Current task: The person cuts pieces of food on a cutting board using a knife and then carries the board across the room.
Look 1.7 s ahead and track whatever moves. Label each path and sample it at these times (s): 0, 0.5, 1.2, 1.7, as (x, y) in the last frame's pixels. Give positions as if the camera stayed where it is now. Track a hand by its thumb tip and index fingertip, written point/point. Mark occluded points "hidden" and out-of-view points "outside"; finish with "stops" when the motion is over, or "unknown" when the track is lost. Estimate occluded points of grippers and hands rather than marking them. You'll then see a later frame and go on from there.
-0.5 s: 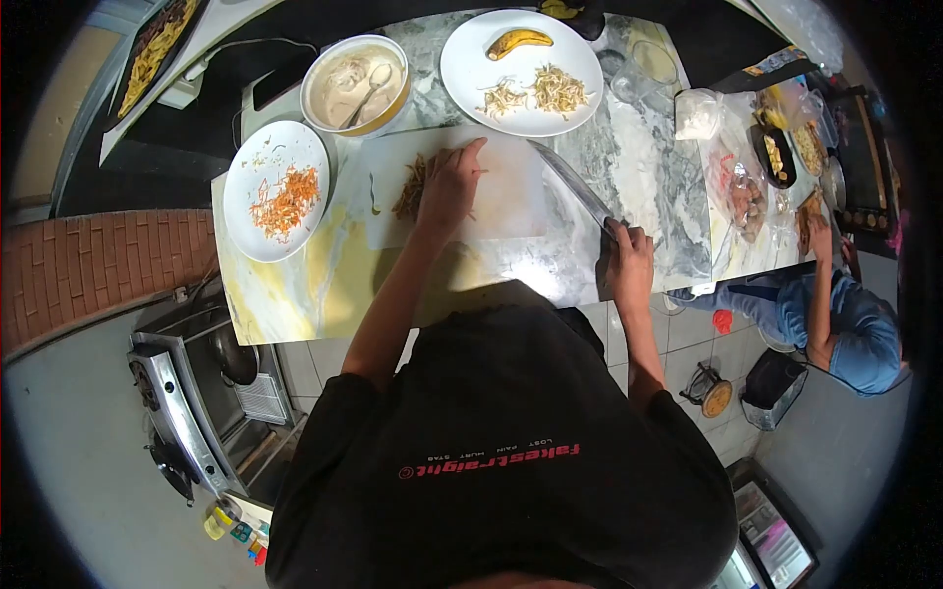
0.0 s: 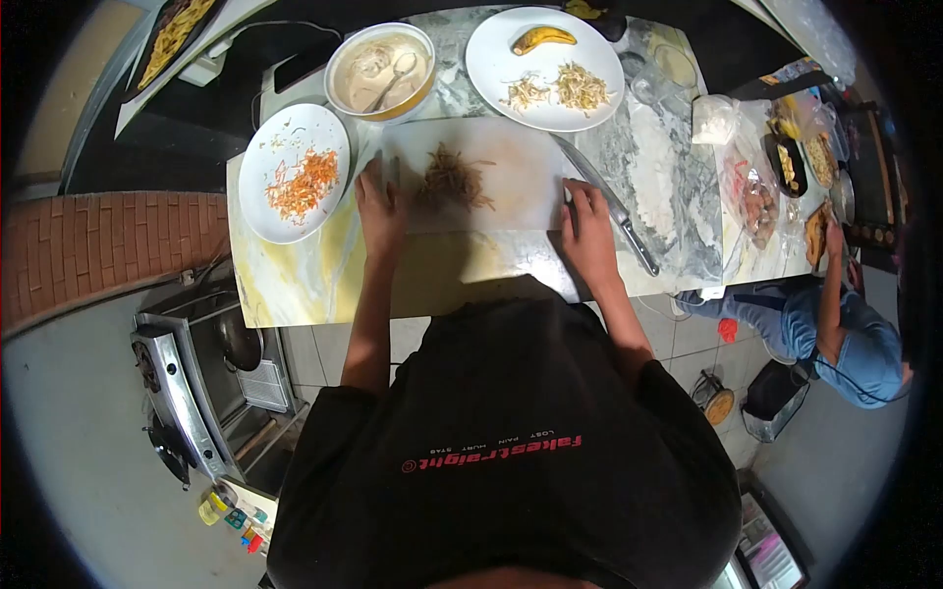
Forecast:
white plastic cutting board: (471, 175) (470, 175) (467, 201) (427, 236)
pile of brown sliced food strips: (452, 180) (452, 180) (454, 210) (407, 256)
left hand: (393, 185)/(382, 162) (395, 164)/(377, 158) (388, 198)/(377, 196) (334, 257)/(343, 245)
right hand: (570, 210)/(568, 181) (555, 184)/(556, 152) (548, 195)/(546, 161) (512, 202)/(514, 159)

